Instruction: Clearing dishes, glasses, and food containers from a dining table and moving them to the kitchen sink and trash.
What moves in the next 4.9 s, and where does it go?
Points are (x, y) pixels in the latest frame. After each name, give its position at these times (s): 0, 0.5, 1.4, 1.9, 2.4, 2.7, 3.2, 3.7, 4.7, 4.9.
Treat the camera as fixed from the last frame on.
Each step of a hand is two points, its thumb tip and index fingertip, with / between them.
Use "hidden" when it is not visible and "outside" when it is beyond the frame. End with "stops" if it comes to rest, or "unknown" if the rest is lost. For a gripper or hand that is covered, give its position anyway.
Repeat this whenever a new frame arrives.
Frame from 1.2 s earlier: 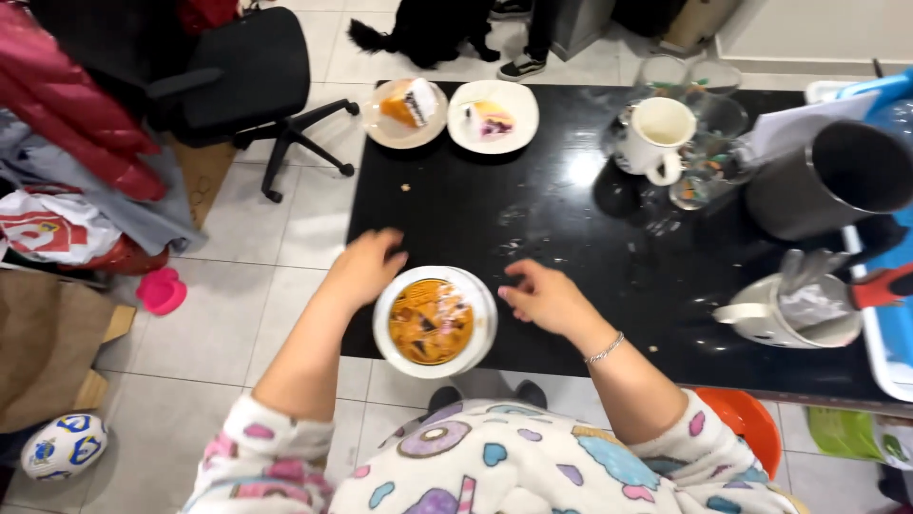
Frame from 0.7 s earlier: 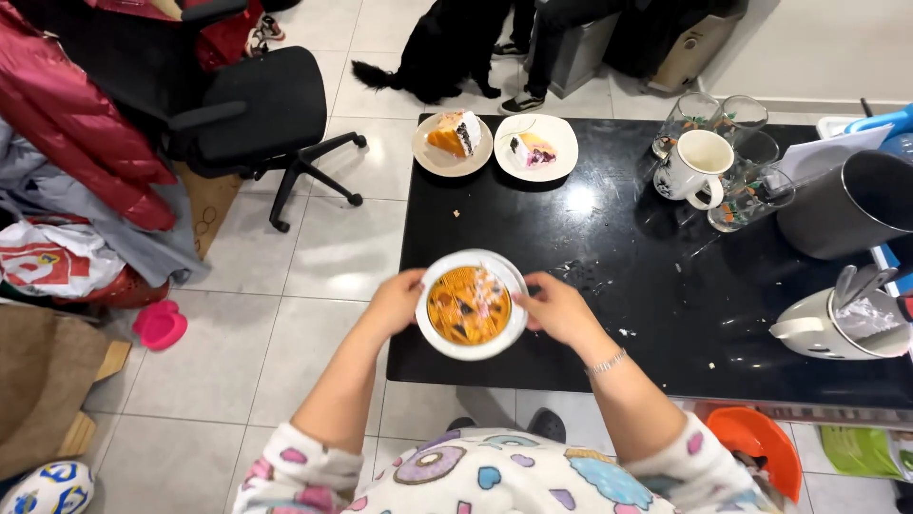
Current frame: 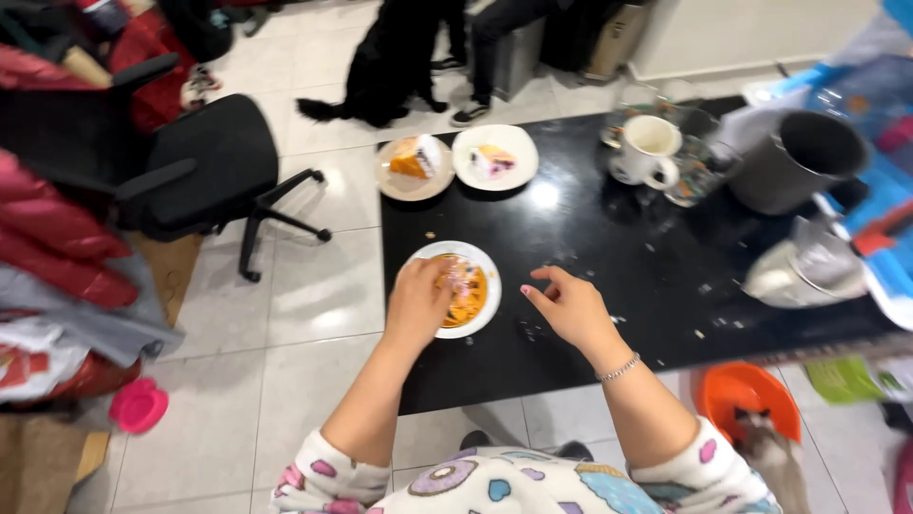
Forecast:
left hand: (443, 279)/(443, 263) (706, 388)/(719, 379) outside outside outside outside outside outside outside unknown
right hand: (526, 291)/(535, 276) (764, 432)/(776, 418) outside outside outside outside outside outside outside outside

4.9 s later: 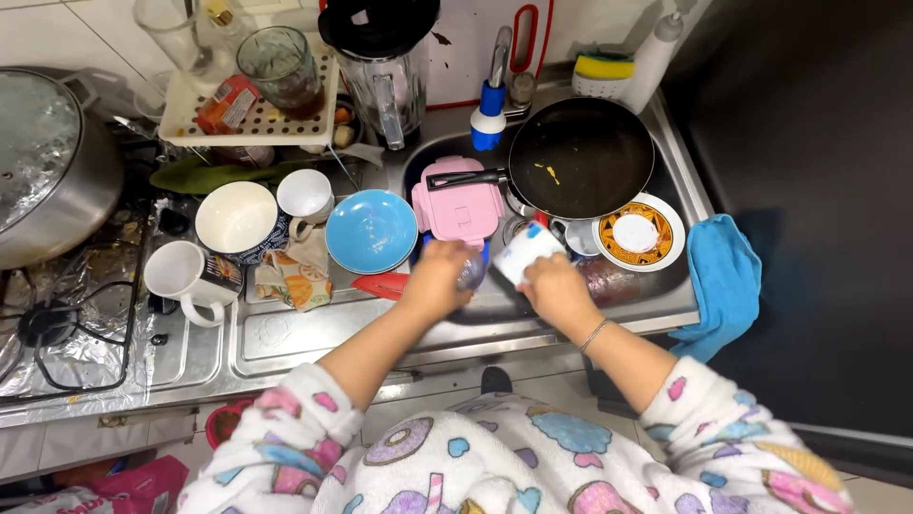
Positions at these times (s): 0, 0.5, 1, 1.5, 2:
white mug with blue print: (528, 253) (548, 255) (705, 349) outside outside
translucent purple glass: (469, 267) (469, 259) (617, 310) outside outside
left hand: (461, 294)/(480, 259) (439, 255)/(460, 252) (597, 355)/(623, 281) outside outside
right hand: (522, 293)/(530, 287) (579, 257)/(576, 275) (743, 389)/(722, 407) outside outside

